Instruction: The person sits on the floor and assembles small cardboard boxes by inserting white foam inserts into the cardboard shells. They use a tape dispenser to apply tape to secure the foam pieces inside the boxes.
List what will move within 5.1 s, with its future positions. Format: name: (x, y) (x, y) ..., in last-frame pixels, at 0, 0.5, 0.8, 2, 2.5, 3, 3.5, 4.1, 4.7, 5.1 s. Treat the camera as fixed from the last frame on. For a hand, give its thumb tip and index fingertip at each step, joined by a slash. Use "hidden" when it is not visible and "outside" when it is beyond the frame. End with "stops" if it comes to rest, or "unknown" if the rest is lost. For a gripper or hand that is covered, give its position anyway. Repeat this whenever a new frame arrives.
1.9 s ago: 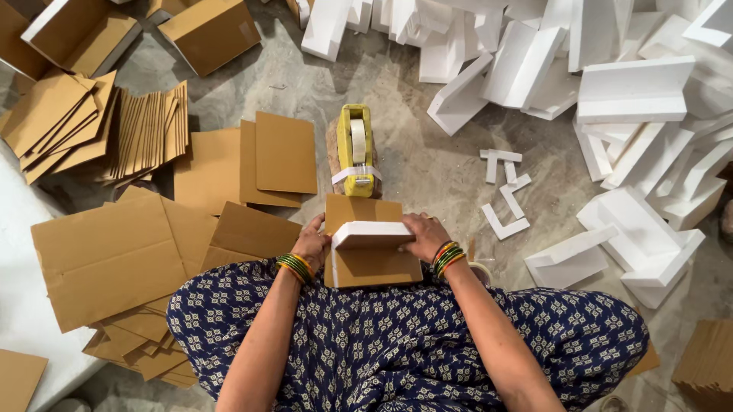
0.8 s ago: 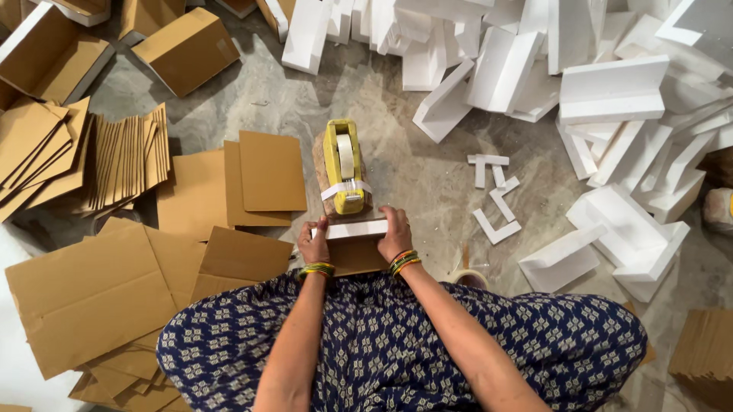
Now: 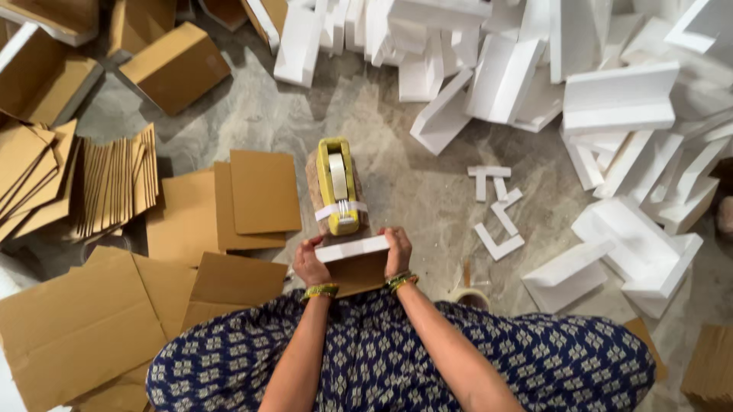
cardboard-covered foam corner piece: (354, 261) (343, 265) (333, 267) (335, 275) (333, 274) (331, 277) (340, 273) (335, 273) (381, 265) (369, 271)
left hand: (305, 241)/(317, 239) (296, 232)/(305, 245) (367, 251)/(358, 229) (360, 266)/(355, 247) (363, 270)/(349, 249) (366, 275)/(349, 252) (370, 271)/(350, 251) (347, 269)/(341, 245) stops
right hand: (390, 231)/(385, 232) (385, 230)/(378, 239) (383, 229)/(375, 237) (367, 279)/(369, 271) (370, 275)/(385, 260) (356, 239)/(364, 240) (368, 244)/(371, 241) (362, 269)/(366, 238) (429, 242)/(411, 230) (351, 194)/(356, 193)

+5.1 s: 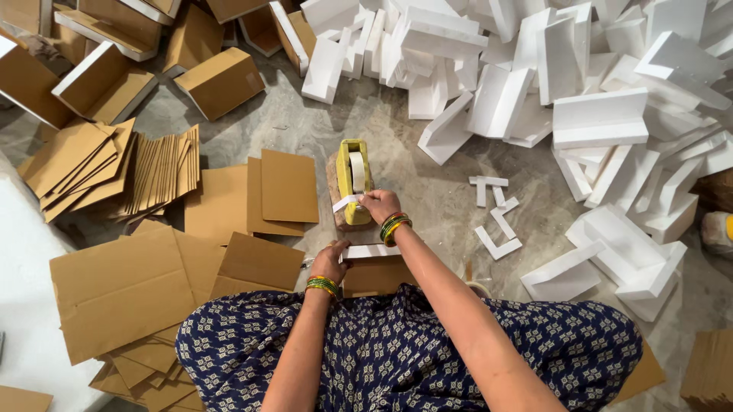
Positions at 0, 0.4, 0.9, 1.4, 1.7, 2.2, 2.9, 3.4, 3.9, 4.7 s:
cardboard-covered foam corner piece: (374, 267) (386, 262) (385, 261) (385, 263) (384, 263) (386, 275) (397, 272) (387, 255) (364, 260) (343, 271)
left hand: (350, 265)/(349, 242) (350, 263)/(350, 240) (356, 263)/(351, 244) (357, 264)/(352, 245) (356, 265)/(352, 245) (361, 267)/(363, 258) (369, 275)/(387, 269) (365, 261)/(351, 231) (363, 249)/(363, 231) (360, 254)/(363, 241)
right hand: (360, 196)/(364, 197) (360, 284)/(359, 276) (359, 276)/(360, 278) (360, 222)/(364, 224) (353, 223)/(355, 224) (367, 241)/(370, 241) (378, 244)/(380, 240) (371, 268)/(368, 239) (393, 249)/(409, 236) (381, 279)/(379, 272)

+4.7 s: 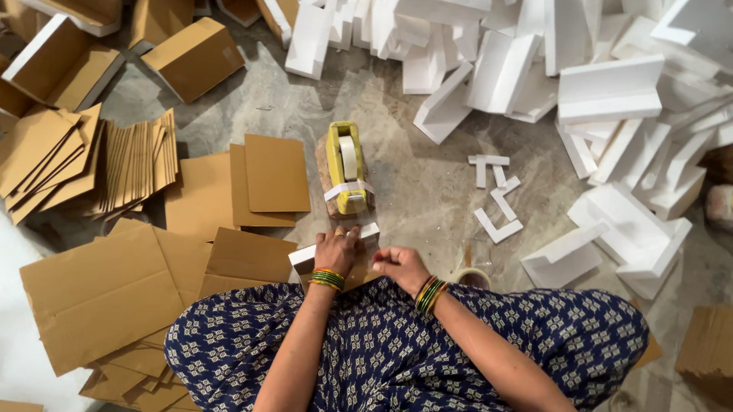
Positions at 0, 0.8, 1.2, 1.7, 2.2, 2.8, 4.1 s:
cardboard-covered foam corner piece: (337, 259) (343, 259) (342, 271) (344, 263) (377, 250) (378, 254) (384, 253)
left hand: (353, 242)/(356, 228) (364, 252)/(353, 234) (363, 260)/(356, 233) (370, 254)/(359, 234) (346, 251)/(341, 235) (352, 253)/(352, 232) (355, 248)/(350, 234)
right hand: (375, 267)/(374, 259) (379, 219)/(380, 216) (360, 235)/(366, 235) (377, 246)/(374, 233) (406, 247)/(403, 229) (357, 182)/(361, 185) (372, 234)/(375, 230)

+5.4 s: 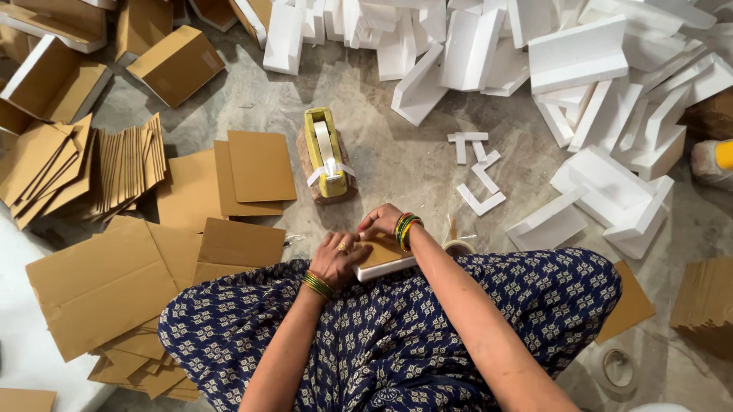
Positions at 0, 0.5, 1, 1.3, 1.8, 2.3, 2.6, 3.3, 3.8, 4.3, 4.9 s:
cardboard-covered foam corner piece: (384, 255) (341, 210) hidden hidden hidden hidden hidden hidden hidden hidden hidden
white L-shaped foam insert: (547, 221) (547, 221) (504, 219) (497, 230) (363, 224) (316, 232) (346, 207) (328, 208) (319, 205) (343, 199) (343, 199)
small creased cardboard sheet: (239, 248) (239, 248) (244, 259) (248, 253) (255, 210) (358, 244) (353, 236) (335, 246) (336, 245) (333, 242) (351, 245)
left hand: (356, 257)/(370, 246) (273, 185)/(281, 166) (243, 226)/(213, 203) (223, 239)/(206, 235) (197, 212)/(204, 221) (323, 250)/(317, 241) (321, 240)/(307, 238) (309, 231)/(303, 220) (304, 238)/(294, 222) (314, 234)/(283, 223) (311, 240)/(307, 226)
right hand: (362, 235)/(361, 228) (493, 178)/(485, 174) (508, 194)/(510, 190) (477, 213)/(487, 186) (364, 206)/(360, 192) (387, 236)/(388, 225) (379, 225)/(389, 197) (369, 219)/(372, 202) (360, 228)/(364, 211) (361, 226)/(366, 220) (380, 226)/(373, 204)

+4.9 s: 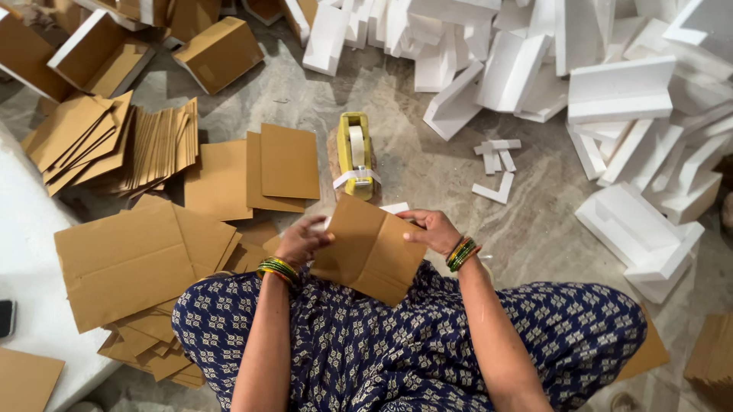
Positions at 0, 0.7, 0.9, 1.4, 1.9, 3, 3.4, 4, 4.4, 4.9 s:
white L-shaped foam insert: (387, 211) (387, 211) (387, 211) (365, 203) (366, 177) (359, 208) (354, 207) (352, 203) (360, 200) (348, 188)
small creased cardboard sheet: (370, 248) (365, 237) (374, 251) (371, 237) (362, 231) (356, 252) (359, 247) stops
left hand: (331, 239)/(328, 225) (332, 241)/(334, 225) (337, 256)/(338, 247) (339, 242)/(324, 235) (331, 233)/(322, 218) (325, 240)/(325, 229) (326, 238)/(325, 227) (346, 226)/(326, 220) (345, 223)/(331, 223) (343, 216)/(329, 225)
right hand: (402, 233)/(397, 210) (401, 234)/(399, 220) (404, 240)/(403, 230) (401, 226)/(411, 212) (388, 220)/(395, 200) (385, 250)/(390, 233) (381, 234)/(383, 224) (380, 229)/(383, 223) stops

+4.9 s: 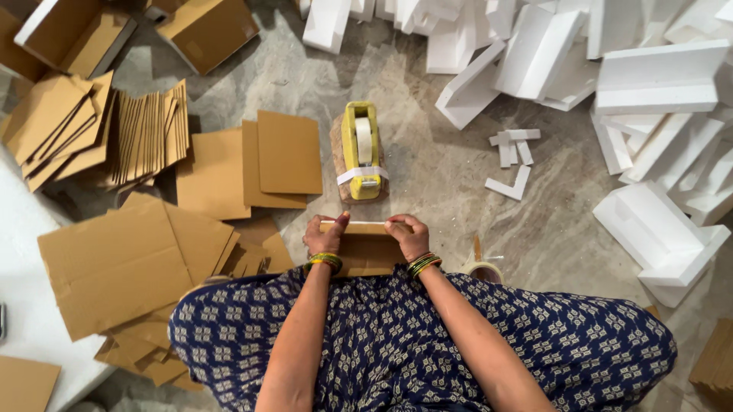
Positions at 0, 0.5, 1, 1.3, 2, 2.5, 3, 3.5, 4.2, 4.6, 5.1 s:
white L-shaped foam insert: (364, 223) (354, 229) (361, 231) (360, 230) (381, 214) (343, 266) (341, 267) (329, 260) (336, 237) (343, 236) (373, 229)
small creased cardboard sheet: (368, 244) (359, 248) (360, 251) (357, 249) (392, 237) (360, 289) (358, 286) (352, 278) (370, 258) (379, 254) (370, 252)
large creased cardboard sheet: (116, 269) (116, 269) (116, 269) (114, 273) (164, 230) (331, 221) (331, 227) (345, 231) (360, 223) (368, 223) (375, 224)
left hand: (349, 215)/(334, 223) (333, 212)/(326, 221) (152, 238)/(72, 228) (115, 289)/(42, 314) (124, 258)/(89, 229) (292, 273)/(284, 216) (288, 287)/(303, 220) (317, 290)/(316, 232) (344, 267)/(329, 223) (357, 256)/(346, 240) (356, 244)/(334, 213)
right hand: (388, 224)/(392, 218) (364, 234)/(362, 224) (358, 241)/(363, 223) (362, 238)/(361, 224) (411, 226)/(425, 213) (384, 260)/(374, 247) (377, 259)/(369, 249) (371, 257)/(360, 241) (375, 247)/(377, 219) (380, 249)/(382, 227) (381, 228)/(375, 219)

